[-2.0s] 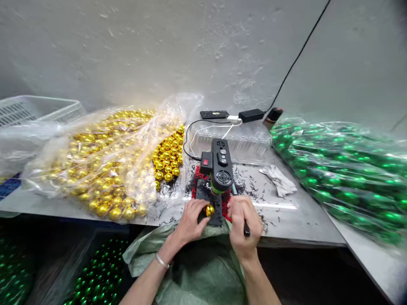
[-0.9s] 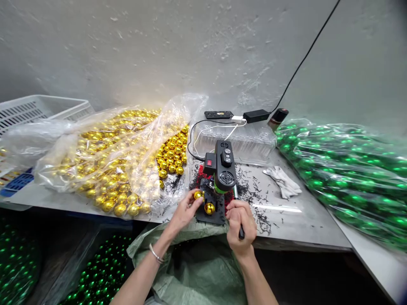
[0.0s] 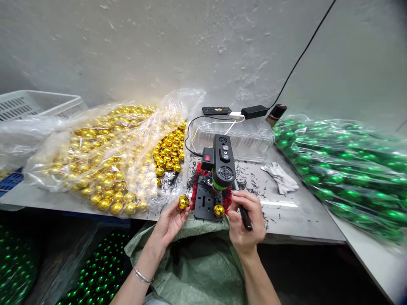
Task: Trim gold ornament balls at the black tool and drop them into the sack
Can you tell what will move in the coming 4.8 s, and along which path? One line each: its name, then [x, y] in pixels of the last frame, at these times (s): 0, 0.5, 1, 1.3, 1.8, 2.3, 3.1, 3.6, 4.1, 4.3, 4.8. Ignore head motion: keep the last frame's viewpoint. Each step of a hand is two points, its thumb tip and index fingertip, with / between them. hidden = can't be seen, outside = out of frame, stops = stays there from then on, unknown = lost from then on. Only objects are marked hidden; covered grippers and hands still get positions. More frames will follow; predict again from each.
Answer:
gold ornament ball: [219, 210] [203, 213] [196, 259] hidden hidden hidden hidden hidden hidden hidden hidden
gold ornament ball: [184, 202] [181, 203] [188, 212] [194, 216] [201, 205] [211, 198] [211, 196] [212, 197] [201, 257] [201, 257] hidden
black trimming tool lever: [243, 211] [244, 206] [244, 206] [244, 206] [244, 206] [242, 206] [231, 215] [233, 217] [239, 212] [239, 214] [241, 211]
left hand: [181, 200]/[186, 197] [178, 201]/[182, 195] [188, 210]/[190, 203] [193, 209]/[198, 205] [202, 203]/[201, 197] [211, 201]/[209, 192] [213, 202]/[211, 193] [214, 201]/[212, 192] [184, 184]/[184, 174] [183, 167]/[185, 165] [197, 191]/[198, 187]
right hand: [230, 210]/[231, 200] [214, 225]/[213, 221] [203, 235]/[197, 229] [216, 233]/[211, 224] [216, 226]/[210, 219] [237, 229]/[234, 220] [227, 215]/[222, 220] [230, 213]/[223, 220] [235, 204]/[230, 217] [234, 205]/[228, 217] [235, 202]/[230, 214]

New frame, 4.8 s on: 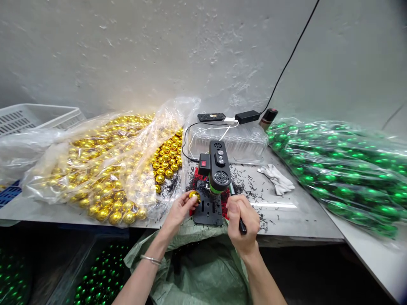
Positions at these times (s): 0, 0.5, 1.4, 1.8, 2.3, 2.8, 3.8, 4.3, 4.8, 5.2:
gold ornament ball: [193, 196] [210, 201] [210, 202] [208, 203] hidden hidden hidden hidden hidden hidden
black trimming tool lever: [238, 213] [239, 212] [229, 219] [239, 211] [236, 212] [235, 212] [235, 214] [235, 215] [230, 218] [235, 214]
left hand: [196, 196]/[196, 192] [212, 205]/[210, 196] [212, 207]/[211, 197] [211, 206]/[209, 196] [185, 216]/[188, 205] [166, 183]/[166, 178] [207, 204]/[205, 194] [211, 206]/[211, 196] stops
right hand: [232, 205]/[228, 217] [233, 204]/[227, 216] [225, 218]/[219, 222] [234, 204]/[228, 216] [231, 205]/[227, 219] [231, 204]/[225, 216] [230, 208]/[225, 218] [229, 209]/[225, 220] [226, 215]/[220, 222] [231, 209]/[226, 220]

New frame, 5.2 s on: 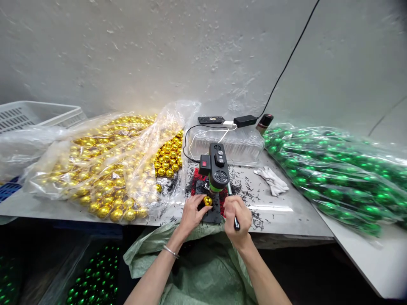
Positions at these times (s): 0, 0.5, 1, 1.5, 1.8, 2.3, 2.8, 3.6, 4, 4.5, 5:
gold ornament ball: [208, 201] [188, 258] hidden hidden hidden hidden hidden hidden hidden hidden hidden
gold ornament ball: hidden hidden [163, 183] [185, 197] [194, 200] [207, 200] [209, 200] [208, 204] [189, 265] hidden hidden
gold ornament ball: hidden hidden hidden hidden hidden hidden hidden hidden hidden [174, 177] [192, 193]
left hand: [209, 205]/[208, 196] [164, 190]/[167, 185] [168, 185]/[165, 183] [193, 197]/[191, 189] [198, 198]/[197, 188] [209, 204]/[206, 194] [212, 205]/[209, 196] [209, 207]/[207, 198] [179, 182]/[179, 174] [181, 175]/[179, 175] [188, 190]/[189, 188]

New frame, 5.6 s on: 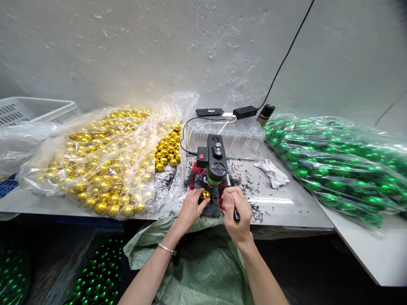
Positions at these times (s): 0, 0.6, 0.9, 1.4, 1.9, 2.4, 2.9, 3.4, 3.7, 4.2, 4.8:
gold ornament ball: [205, 195] [207, 192] [207, 194] [198, 223] hidden hidden hidden hidden hidden hidden hidden
gold ornament ball: hidden hidden hidden hidden [166, 168] [201, 192] [208, 194] [207, 192] [208, 193] [193, 251] hidden
black trimming tool lever: [233, 203] [226, 208] [224, 208] [232, 203] [231, 204] [231, 204] [232, 205] [227, 208] [228, 207] [231, 203] [232, 203]
left hand: [208, 198]/[208, 190] [210, 199]/[208, 190] [210, 197]/[208, 189] [188, 195]/[186, 180] [174, 167]/[172, 166] [203, 194]/[202, 187] [208, 198]/[207, 190] [208, 198]/[207, 191] [209, 197]/[207, 190] [185, 193]/[183, 179] [173, 167]/[172, 170]
right hand: [228, 195]/[223, 206] [223, 206]/[218, 212] [222, 207]/[216, 214] [227, 196]/[223, 208] [227, 198]/[222, 209] [227, 198]/[221, 209] [226, 199]/[222, 209] [224, 206]/[218, 212] [224, 204]/[219, 212] [227, 197]/[223, 210] [227, 197]/[222, 209]

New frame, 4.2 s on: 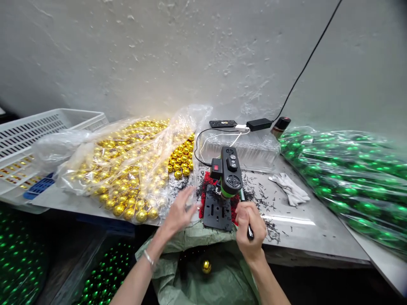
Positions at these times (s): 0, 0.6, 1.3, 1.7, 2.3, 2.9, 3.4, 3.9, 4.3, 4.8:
gold ornament ball: hidden [181, 178] [220, 207] [221, 206] [221, 208] [200, 284] hidden hidden hidden hidden
gold ornament ball: hidden hidden hidden hidden hidden hidden [194, 186] [218, 204] [220, 203] [222, 205]
left hand: [197, 204]/[195, 189] [186, 176]/[184, 179] [219, 210]/[218, 201] [220, 210]/[219, 202] [221, 209]/[219, 201] [191, 175]/[188, 172] [196, 184]/[194, 180] [219, 207]/[216, 199] [219, 209]/[218, 199] [220, 212]/[220, 203]
right hand: [242, 212]/[238, 225] [241, 212]/[237, 224] [241, 214]/[234, 222] [238, 218]/[232, 226] [238, 218]/[232, 226] [241, 210]/[235, 220] [241, 211]/[237, 224] [244, 207]/[238, 219] [244, 210]/[238, 222] [236, 219]/[231, 227]

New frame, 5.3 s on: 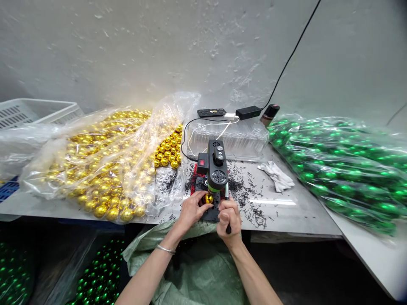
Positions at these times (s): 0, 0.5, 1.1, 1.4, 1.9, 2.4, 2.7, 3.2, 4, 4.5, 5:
gold ornament ball: [209, 198] [208, 211] [194, 268] hidden hidden hidden hidden hidden hidden hidden hidden
gold ornament ball: hidden hidden hidden [180, 176] [205, 197] [209, 198] [208, 198] [209, 197] hidden hidden hidden
gold ornament ball: hidden hidden hidden hidden hidden hidden hidden hidden hidden [169, 165] [189, 195]
black trimming tool lever: [228, 215] [237, 207] [233, 211] [233, 212] [233, 212] [233, 213] [228, 215] [230, 215] [232, 211] stops
left hand: [209, 204]/[210, 194] [206, 213]/[208, 201] [179, 167]/[179, 161] [180, 174]/[180, 171] [206, 201]/[205, 192] [210, 202]/[209, 193] [210, 202]/[210, 193] [211, 202]/[209, 193] [176, 160]/[176, 158] [175, 166]/[174, 161] [188, 194]/[189, 190]
right hand: [224, 213]/[218, 218] [231, 200]/[226, 213] [227, 205]/[222, 216] [227, 205]/[223, 217] [227, 205]/[223, 216] [227, 207]/[222, 217] [224, 213]/[219, 218] [227, 208]/[221, 218] stops

